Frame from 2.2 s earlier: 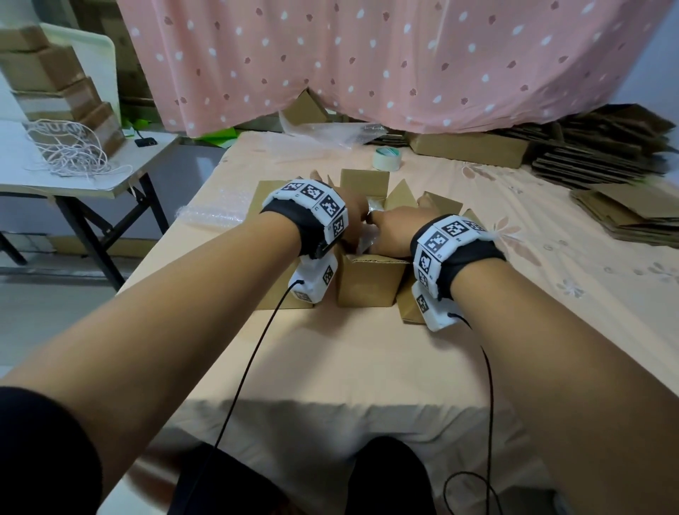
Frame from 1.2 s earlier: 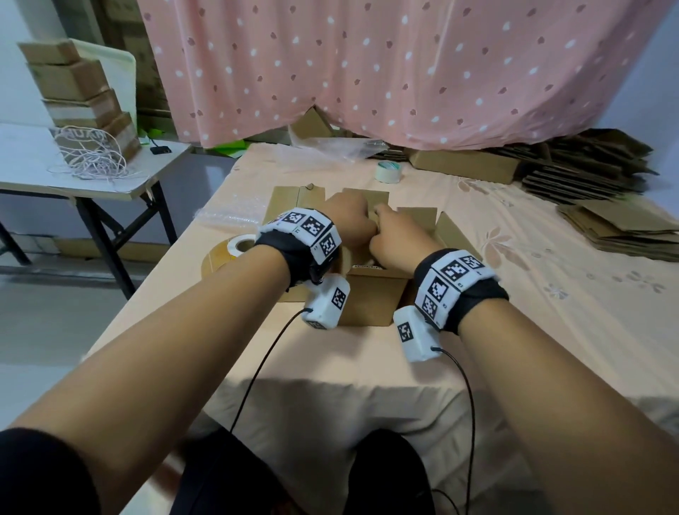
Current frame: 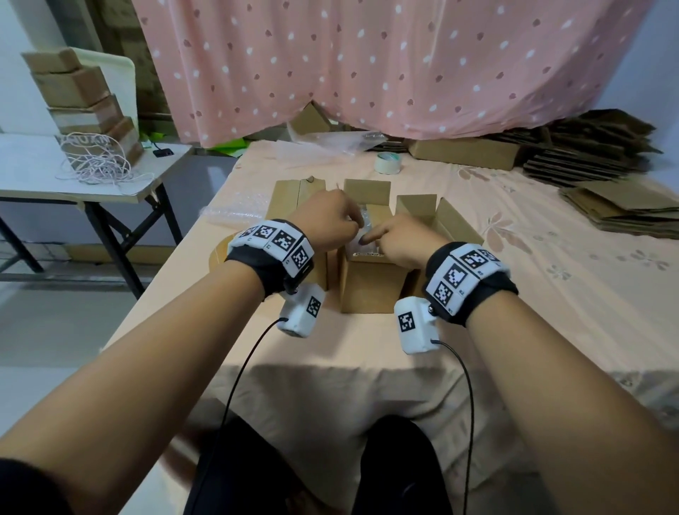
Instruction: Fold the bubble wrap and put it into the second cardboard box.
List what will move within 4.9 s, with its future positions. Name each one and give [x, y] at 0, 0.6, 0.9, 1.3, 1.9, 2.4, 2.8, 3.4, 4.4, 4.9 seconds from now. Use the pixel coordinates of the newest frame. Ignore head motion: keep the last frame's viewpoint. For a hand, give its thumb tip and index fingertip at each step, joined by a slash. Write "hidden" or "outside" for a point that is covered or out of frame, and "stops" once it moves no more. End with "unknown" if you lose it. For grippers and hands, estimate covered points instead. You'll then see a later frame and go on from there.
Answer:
left hand: [352, 223]/[361, 222] [387, 267]/[351, 258] [379, 243]/[339, 248] [376, 242]/[370, 223] [370, 241]/[373, 242] [370, 241]/[372, 240] [368, 241]/[370, 240] [366, 243]/[368, 241] [368, 243]/[369, 241] [372, 244]/[367, 171]
right hand: [389, 239]/[364, 238] [401, 240]/[396, 223] [416, 227]/[410, 218] [411, 227]/[403, 219] [386, 233]/[380, 198] [385, 216]/[380, 174] [391, 216]/[389, 175] [394, 220]/[402, 175] [394, 222]/[386, 206] [388, 214]/[388, 203]

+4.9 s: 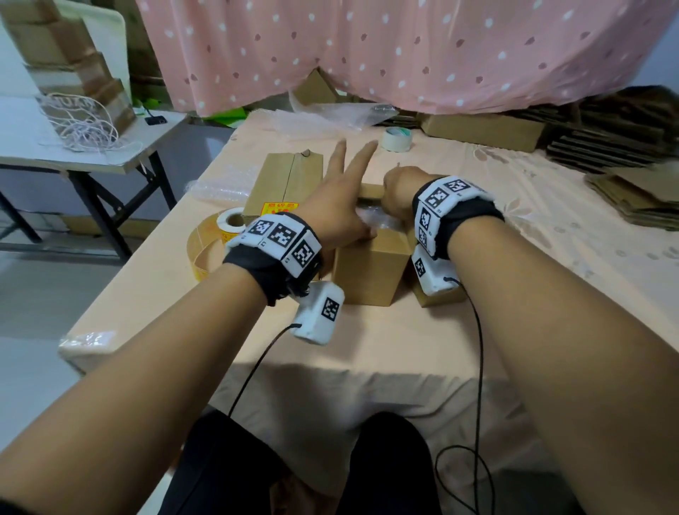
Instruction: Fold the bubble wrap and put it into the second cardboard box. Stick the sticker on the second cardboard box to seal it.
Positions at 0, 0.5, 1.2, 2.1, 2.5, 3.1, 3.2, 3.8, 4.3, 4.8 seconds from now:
small cardboard box: [371, 253] [372, 264] [373, 271] [365, 292] [359, 294] [352, 276] [352, 275] [351, 274] [351, 283] [356, 279]
roll of yellow stickers: [220, 240] [220, 240] [220, 240] [220, 240] [220, 240] [220, 240] [220, 240] [217, 255] stops
left hand: [371, 231]/[370, 145] [401, 247]/[384, 200] [393, 242]/[373, 200] [388, 271]/[367, 227] [372, 259]/[365, 219] [278, 268]/[257, 268] [263, 267]/[248, 271] [247, 295]/[245, 297] [293, 271]/[279, 263] [299, 270]/[293, 258]
right hand: [392, 198]/[393, 185] [377, 205]/[375, 184] [382, 215]/[376, 222] [370, 245]/[363, 241] [362, 249]/[358, 245] [326, 262]/[350, 242] [326, 263]/[350, 243] [327, 261]/[349, 243] [314, 265]/[329, 258] [309, 290]/[323, 274]

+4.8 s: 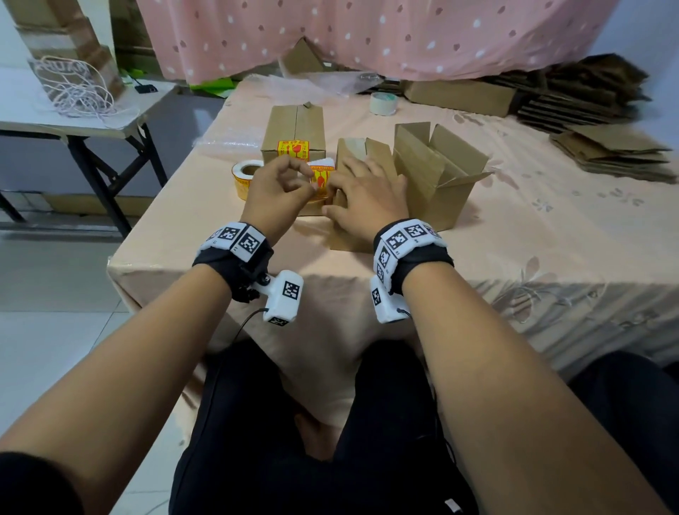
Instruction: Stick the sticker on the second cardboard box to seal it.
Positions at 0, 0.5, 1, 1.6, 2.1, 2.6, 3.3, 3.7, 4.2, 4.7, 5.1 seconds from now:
roll of yellow stickers: [249, 178] [248, 179] [248, 178] [250, 179] [246, 177] [248, 178] [250, 180] [231, 183] [231, 181] [243, 181] [243, 181]
yellow and red sticker: hidden hidden hidden hidden hidden hidden hidden [310, 187] [311, 175] [315, 165] [319, 188]
left hand: [315, 190]/[310, 178] [309, 202]/[316, 172] [302, 207]/[317, 161] [306, 206]/[313, 175] [310, 195]/[293, 175] [313, 196]/[299, 175] [308, 199]/[306, 181] [276, 182]/[285, 179] [263, 191]/[267, 195] [301, 154]/[310, 192] [310, 177]/[309, 181]
right hand: [323, 209]/[333, 197] [314, 199]/[330, 195] [314, 199]/[325, 188] [313, 201]/[328, 192] [314, 204]/[329, 194] [320, 196]/[326, 193] [324, 192]/[328, 194] [328, 192]/[326, 196] [330, 174]/[327, 184] [326, 166]/[321, 154] [337, 175]/[327, 176]

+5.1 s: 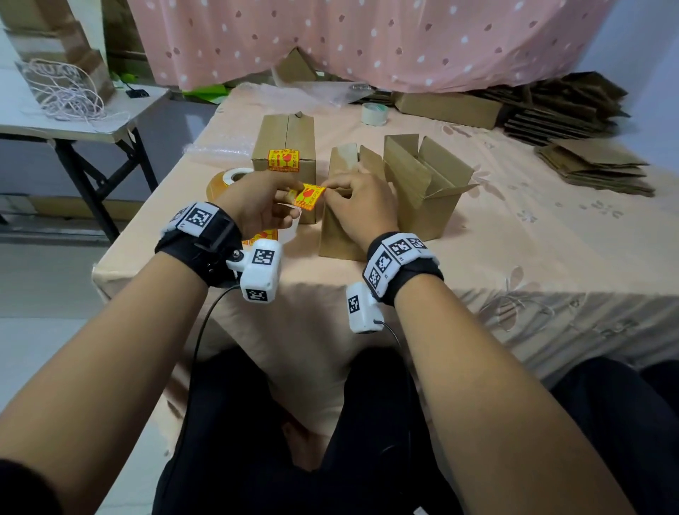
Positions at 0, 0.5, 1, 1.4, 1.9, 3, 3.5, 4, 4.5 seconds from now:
yellow and red sticker: [309, 196] [311, 153] [356, 156] [357, 162] [356, 165] [358, 192] [359, 198] stops
left hand: [300, 186]/[299, 190] [302, 150]/[305, 152] [354, 153]/[353, 158] [356, 152]/[352, 159] [354, 158]/[355, 162] [356, 196]/[363, 161] [362, 211]/[361, 166] [367, 214]/[362, 169] [362, 213]/[361, 172]
right hand: [326, 185]/[317, 186] [333, 187]/[341, 195] [329, 207]/[339, 196] [339, 206]/[345, 208] [382, 162]/[375, 167] [366, 191]/[367, 187] [366, 200]/[370, 190] [367, 196]/[373, 190] [369, 196]/[372, 198]

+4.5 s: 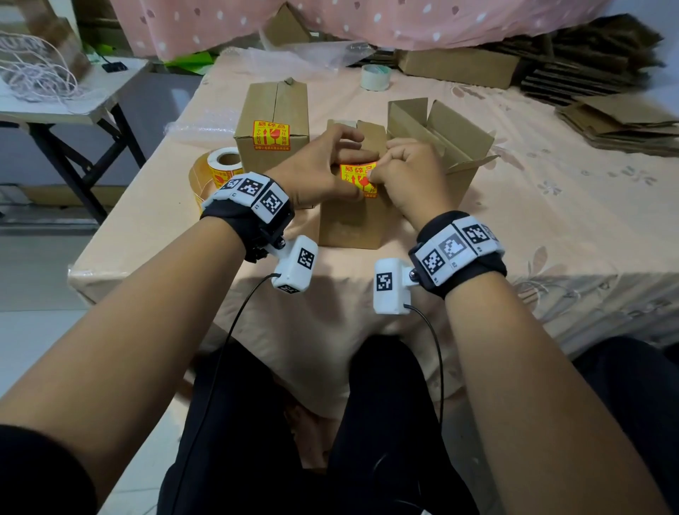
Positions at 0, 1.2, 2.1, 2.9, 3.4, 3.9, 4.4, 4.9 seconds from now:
yellow and red sticker: [359, 179] [351, 184] [354, 189] [353, 185] [352, 186] [354, 185] [354, 186] [346, 169]
left hand: [364, 197]/[362, 147] [358, 172]/[366, 146] [355, 182]/[348, 183] [359, 190]/[350, 180] [356, 188]/[363, 170] [358, 189]/[362, 168] [355, 189]/[362, 169] [326, 139]/[319, 87]
right hand: [371, 175]/[376, 178] [365, 168]/[377, 147] [362, 169]/[365, 168] [368, 185]/[361, 173] [369, 188]/[361, 176] [369, 189]/[368, 170] [367, 191]/[364, 170] [358, 154]/[347, 137]

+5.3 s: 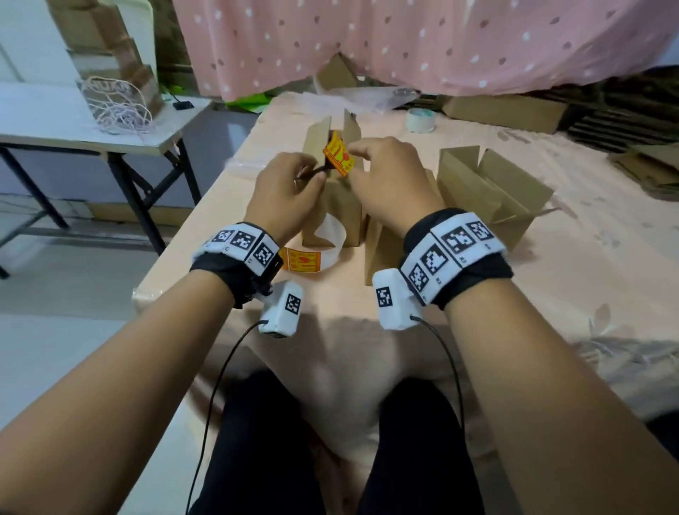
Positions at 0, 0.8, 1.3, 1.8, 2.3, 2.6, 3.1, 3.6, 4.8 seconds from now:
roll of yellow stickers: [306, 255] [306, 255] [306, 255] [306, 255] [306, 255] [306, 255] [306, 255] [283, 256] [290, 226]
yellow and red sticker: [338, 154] [312, 174] [315, 176] [317, 181] [316, 179] [313, 185] [316, 183] [320, 181] [308, 180]
left hand: [319, 171]/[312, 157] [315, 162]/[319, 156] [329, 176]/[331, 161] [325, 188]/[335, 174] [320, 187]/[330, 179] [315, 185]/[332, 180] [309, 186]/[317, 192] [316, 190]/[333, 177] [303, 214]/[329, 173]
right hand: [356, 166]/[345, 147] [350, 177]/[329, 171] [342, 173]/[328, 170] [340, 190]/[334, 182] [336, 171]/[337, 169] [341, 167]/[340, 167] [335, 160]/[330, 167] [308, 208]/[307, 208] [332, 219]/[310, 220]

